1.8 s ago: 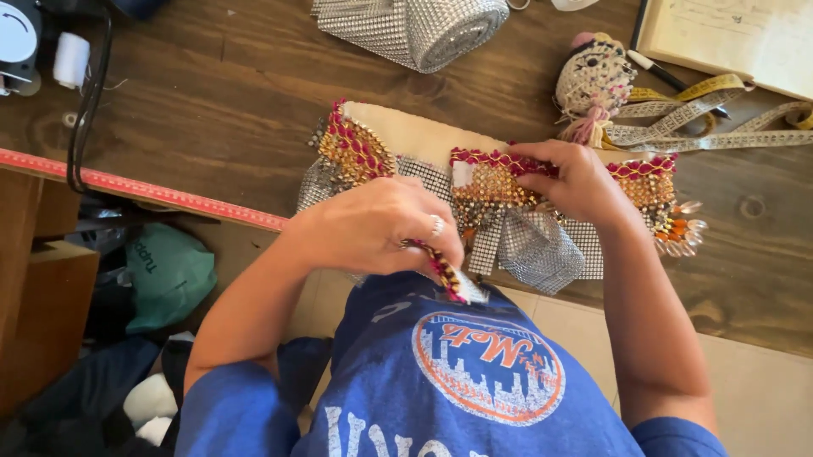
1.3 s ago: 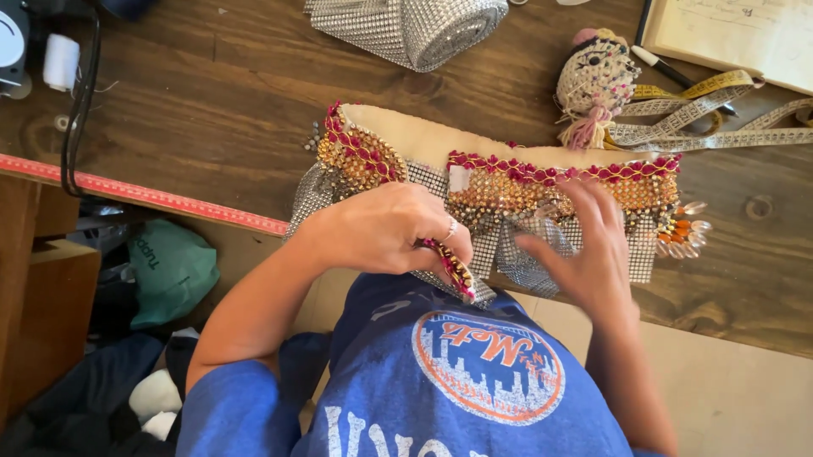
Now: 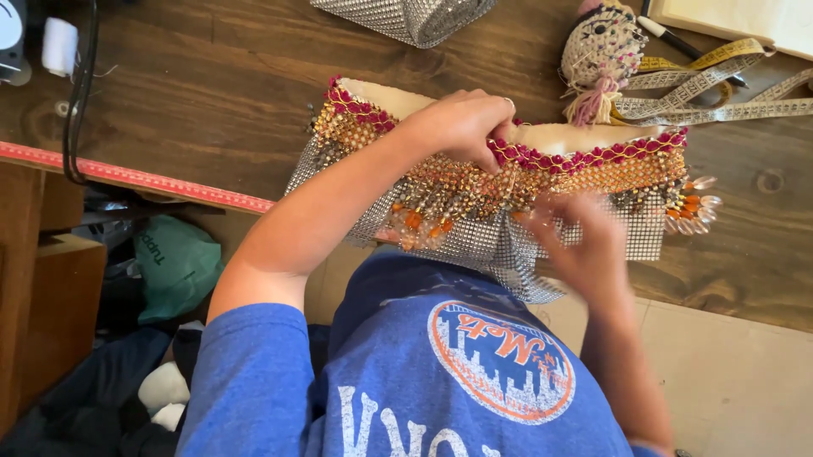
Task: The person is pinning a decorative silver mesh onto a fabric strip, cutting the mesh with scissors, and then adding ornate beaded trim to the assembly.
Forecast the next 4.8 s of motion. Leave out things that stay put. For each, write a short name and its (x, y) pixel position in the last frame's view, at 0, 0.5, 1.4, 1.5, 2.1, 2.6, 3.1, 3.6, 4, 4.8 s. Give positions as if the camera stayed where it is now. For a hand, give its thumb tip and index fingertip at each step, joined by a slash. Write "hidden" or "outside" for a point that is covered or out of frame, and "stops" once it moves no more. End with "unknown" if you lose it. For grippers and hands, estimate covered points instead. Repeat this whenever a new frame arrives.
beaded fabric belt with silver mesh panels: (495, 184) (500, 185) (504, 185) (502, 188) (499, 179) (479, 180) (502, 181) stops
left hand: (493, 176)/(497, 147) (517, 173)/(521, 149) (518, 188)/(509, 167) (521, 177)/(519, 143) (504, 216)/(503, 210) (492, 265)/(496, 259) (526, 161)/(517, 136) (518, 143)/(514, 114) (519, 136)/(515, 99) (522, 138)/(520, 116)
right hand: (518, 225)/(530, 202) (530, 171)/(534, 152) (667, 213)/(662, 186) (674, 203)/(669, 178) (571, 203)/(558, 181) (531, 224)/(513, 189) (592, 187)/(589, 176) (592, 168)/(614, 153) (553, 238)/(594, 227) (571, 266)/(577, 261)

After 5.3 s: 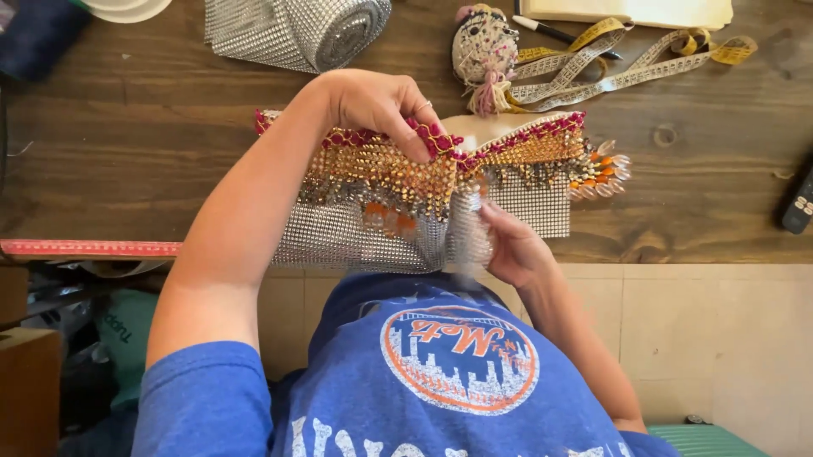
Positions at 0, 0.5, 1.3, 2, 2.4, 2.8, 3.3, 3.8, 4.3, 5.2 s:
beaded fabric belt with silver mesh panels: (426, 184) (427, 183) (428, 175) (424, 171) (419, 184) (418, 182) (410, 181) (413, 182) (423, 187) (408, 183)
left hand: (423, 161)/(444, 156) (428, 136)/(426, 107) (435, 138)/(432, 98) (432, 139)/(431, 99) (425, 150)/(428, 133) (433, 173)/(425, 127) (424, 196)/(420, 164) (416, 136)/(411, 131) (345, 138)/(312, 135) (424, 150)/(423, 124)
right hand: (487, 206)/(470, 206) (497, 224)/(515, 186) (444, 269)/(460, 237) (491, 237)/(496, 232) (444, 149)/(455, 120) (451, 163)/(449, 125) (443, 178)/(442, 158) (438, 141)/(439, 131) (435, 135)/(436, 129) (481, 145)/(503, 124)

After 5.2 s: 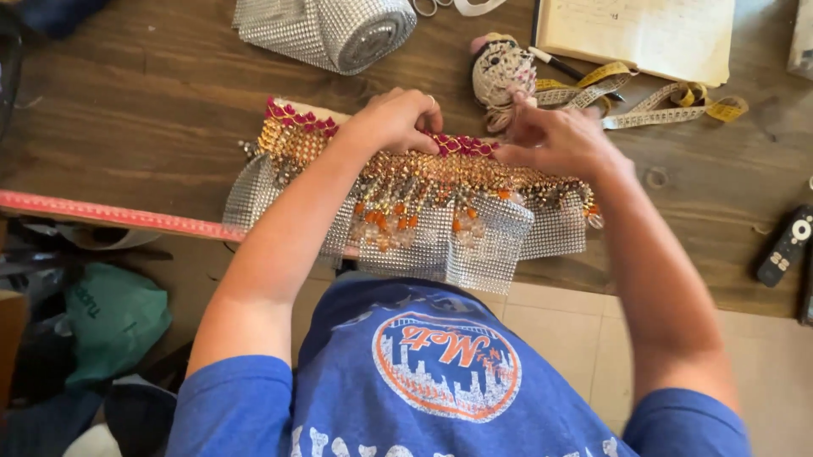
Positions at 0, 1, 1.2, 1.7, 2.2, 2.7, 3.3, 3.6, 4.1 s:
left hand: (435, 159)/(438, 134) (434, 151)/(424, 129) (433, 152)/(425, 127) (429, 155)/(423, 124) (435, 154)/(429, 129) (441, 151)/(432, 125) stops
right hand: (492, 160)/(515, 144) (546, 157)/(593, 154) (542, 157)/(582, 153) (554, 154)/(575, 149) (560, 155)/(569, 149) (559, 154)/(569, 148) (559, 154)/(567, 147) (559, 154)/(568, 148) (507, 265)/(522, 251)

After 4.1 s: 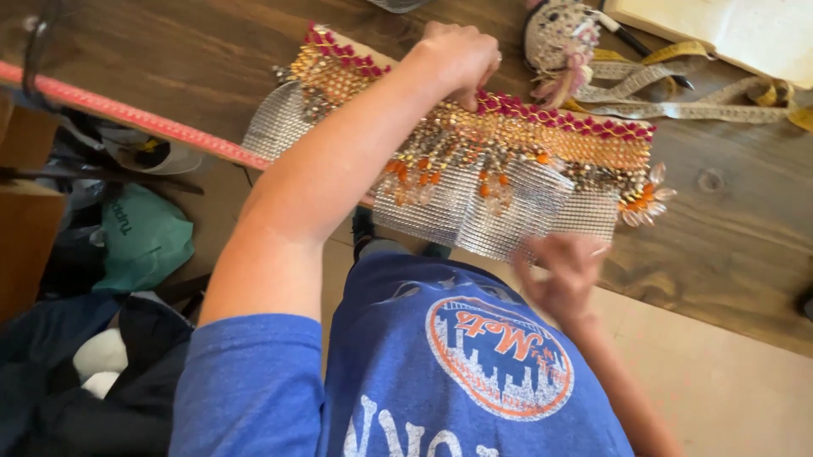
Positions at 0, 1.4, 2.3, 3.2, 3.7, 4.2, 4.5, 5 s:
beaded fabric belt with silver mesh panels: (457, 146) (457, 155) (452, 153) (353, 127) (337, 102) (443, 134) (477, 141) (459, 149)
left hand: (473, 117)/(474, 90) (492, 153)/(481, 96) (383, 94)/(373, 65) outside (424, 148)/(431, 91) (422, 146)/(430, 89) (465, 151)/(470, 136) (572, 227)/(590, 170)
right hand: (522, 247)/(541, 235) (505, 148)/(508, 117) (450, 159)/(490, 102) (441, 115)/(459, 113) (576, 133)/(579, 141) outside outside outside

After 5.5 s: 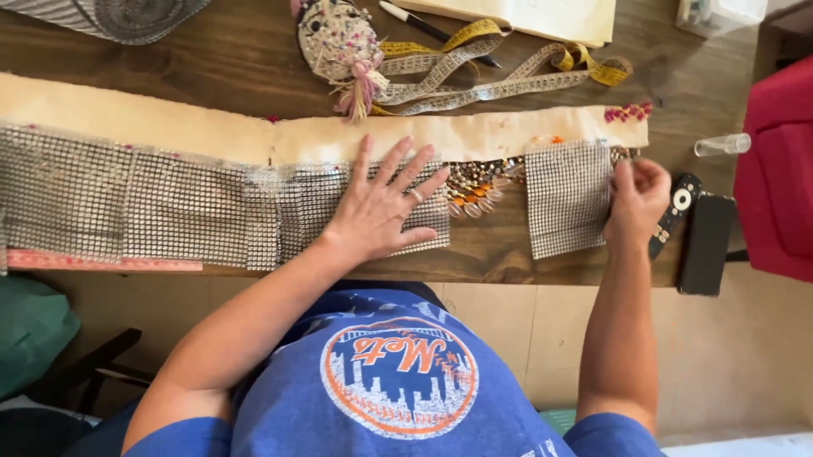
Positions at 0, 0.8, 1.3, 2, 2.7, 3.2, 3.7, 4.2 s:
roll of silver rhinestone mesh: (146, 18) (146, 18) (146, 18) outside outside outside outside outside
left hand: (440, 238)/(448, 169) (472, 345)/(496, 332) outside outside (72, 204)/(76, 187) (346, 228)/(366, 171) (420, 186)/(415, 175) (429, 191)/(423, 157)
right hand: (624, 164)/(638, 162) (501, 216)/(508, 191) (235, 149)/(234, 114) outside (119, 279)/(183, 153) (385, 275)/(388, 264) (387, 257)/(398, 264) (407, 256)/(422, 273)

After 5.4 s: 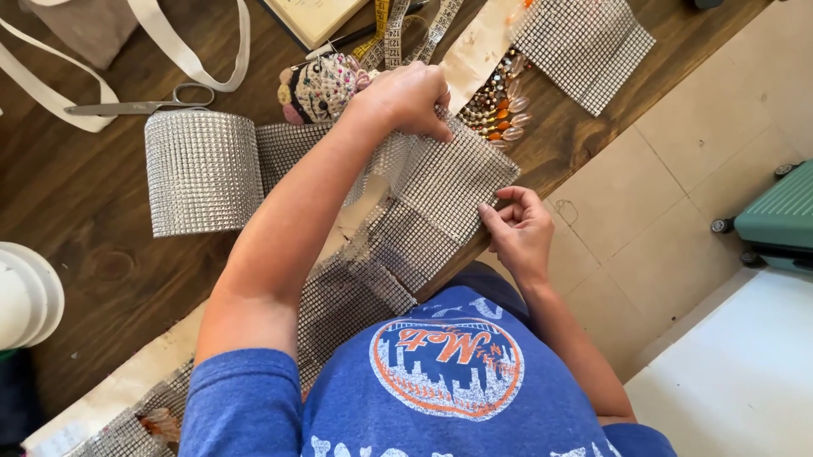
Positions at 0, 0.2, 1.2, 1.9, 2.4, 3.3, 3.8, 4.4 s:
left hand: (448, 143)/(432, 124) (434, 132)/(426, 126) (435, 119)/(429, 131) stops

